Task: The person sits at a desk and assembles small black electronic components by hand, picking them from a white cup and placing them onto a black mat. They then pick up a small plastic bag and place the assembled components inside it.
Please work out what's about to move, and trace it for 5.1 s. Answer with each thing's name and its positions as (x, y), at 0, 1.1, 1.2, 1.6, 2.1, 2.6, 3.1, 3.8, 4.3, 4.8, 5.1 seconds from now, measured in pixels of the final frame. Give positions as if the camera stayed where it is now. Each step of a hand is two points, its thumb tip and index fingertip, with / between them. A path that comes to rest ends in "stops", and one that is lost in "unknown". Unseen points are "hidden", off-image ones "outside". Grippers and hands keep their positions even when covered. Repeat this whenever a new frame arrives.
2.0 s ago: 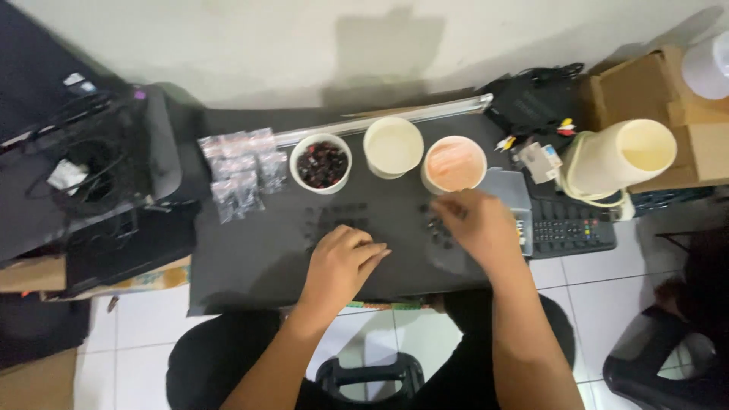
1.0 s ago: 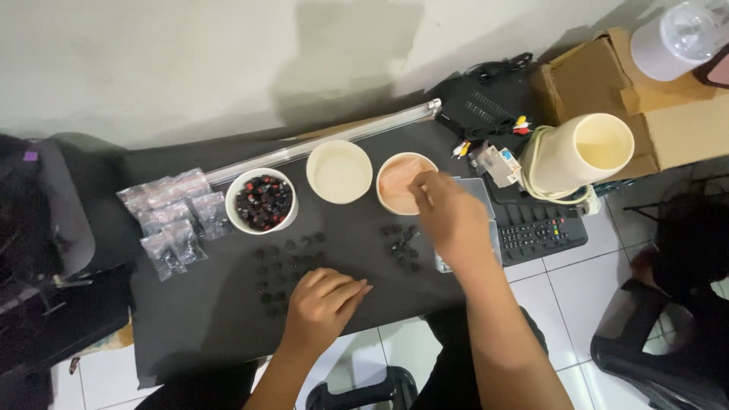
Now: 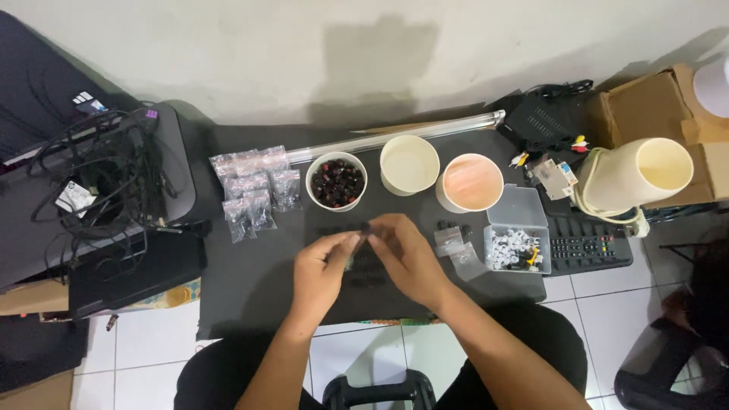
small clear zip bag: (354, 247) (349, 241) (351, 237) (361, 236) (366, 243) (373, 252) (369, 249) (356, 239) (366, 249) (367, 251) (363, 245)
small black component: hidden hidden hidden (382, 214) (368, 236) (373, 239) hidden hidden hidden hidden hidden
small black component: hidden hidden hidden hidden hidden hidden hidden hidden (382, 227) (371, 244) hidden
left hand: (355, 235)/(359, 234) (357, 231)/(354, 219) (349, 228)/(351, 215) (361, 236)/(361, 219) (371, 243)/(368, 226) (376, 248)/(372, 233) (383, 261)/(367, 228) (369, 247)/(353, 220) (378, 255)/(366, 230) (381, 256)/(369, 230) (375, 254)/(360, 225)
right hand: (375, 237)/(373, 225) (384, 224)/(383, 222) (383, 225)/(382, 223) (388, 217)/(386, 210) (389, 240)/(377, 234) (387, 243)/(382, 237) (387, 241)/(382, 238) (380, 248)/(380, 242) (385, 233)/(385, 222) (382, 248)/(374, 240) (388, 238)/(383, 235)

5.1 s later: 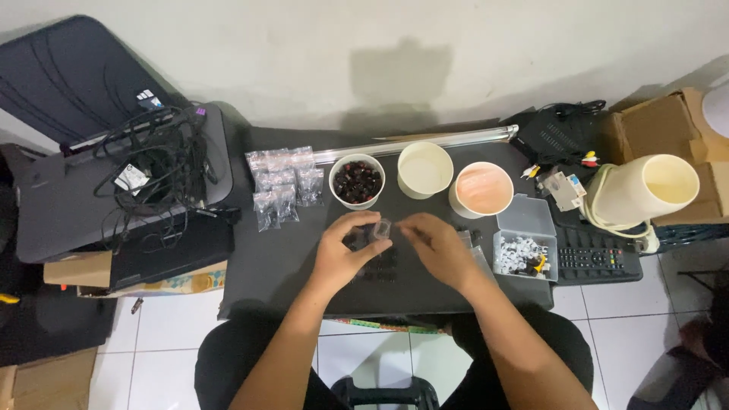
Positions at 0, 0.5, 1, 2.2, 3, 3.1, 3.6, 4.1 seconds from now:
left hand: (390, 242)/(378, 216) (377, 231)/(360, 201) (395, 241)/(382, 223) (389, 238)/(375, 218) (392, 241)/(378, 217) (389, 238)/(373, 214) (388, 239)/(374, 217) (391, 243)/(376, 220)
right hand: (403, 230)/(398, 228) (395, 253)/(395, 253) (393, 224)/(391, 218) (399, 245)/(398, 233) (409, 225)/(400, 214) (404, 247)/(398, 238) (393, 270)/(396, 266) (397, 224)/(395, 217)

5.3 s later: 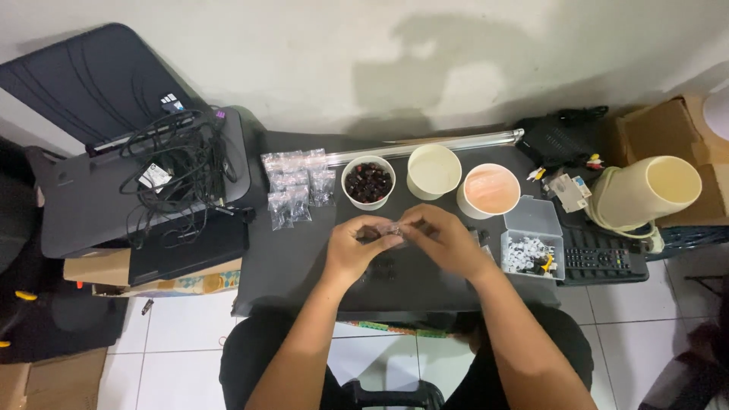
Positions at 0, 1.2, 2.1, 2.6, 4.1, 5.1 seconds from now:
small clear zip bag: (393, 230) (395, 225) (393, 220) (396, 220) (316, 198) (320, 201)
left hand: (405, 239)/(391, 226) (386, 218)/(384, 220) (402, 238)/(391, 220) (390, 231)/(386, 228) (309, 210)/(302, 217) (391, 239)/(388, 240)
right hand: (402, 231)/(397, 227) (398, 225)/(398, 213) (404, 212)/(400, 206) (407, 208)/(404, 203) (323, 184)/(326, 181) (423, 244)/(422, 242)

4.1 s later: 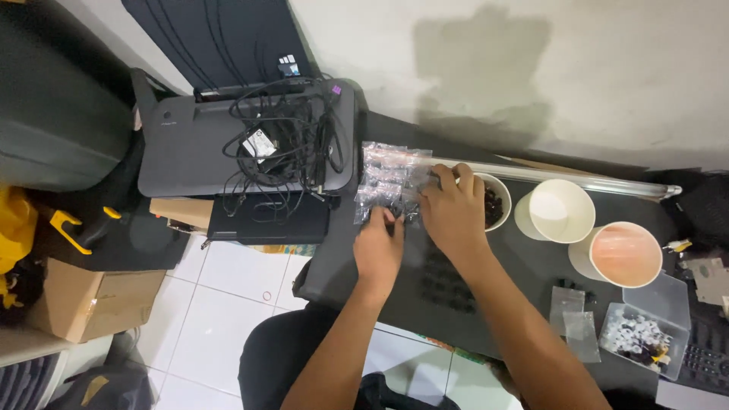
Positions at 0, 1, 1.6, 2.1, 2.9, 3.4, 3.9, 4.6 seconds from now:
small clear zip bag: (566, 307) (566, 307) (562, 311) (547, 306) (473, 299) (487, 298) (497, 279) (501, 291)
left hand: (400, 221)/(392, 226) (487, 282)/(481, 281) (497, 281)/(491, 279) (520, 292)/(513, 283) (485, 287)/(484, 285) (495, 293)/(495, 284) (510, 287)/(503, 283) (517, 294)/(515, 277)
right hand: (424, 197)/(430, 196) (521, 299)/(518, 293) (583, 311)/(597, 319) (567, 311)/(563, 306) (496, 299)/(490, 294) (509, 289)/(500, 280) (517, 291)/(514, 276) (519, 288)/(515, 284)

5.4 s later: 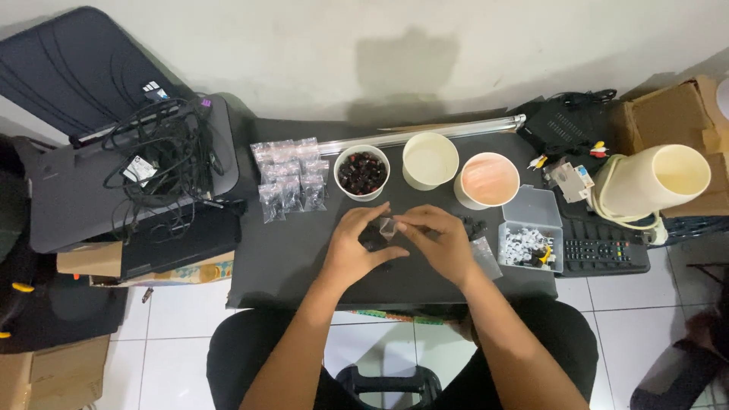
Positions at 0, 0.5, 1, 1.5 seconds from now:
small clear zip bag: (387, 228) (367, 224) (366, 231) (375, 235)
small black component: hidden hidden (388, 210) (382, 229)
left hand: (404, 251)/(388, 204) (379, 231)/(365, 207) (377, 237)/(367, 213) (387, 245)/(378, 224)

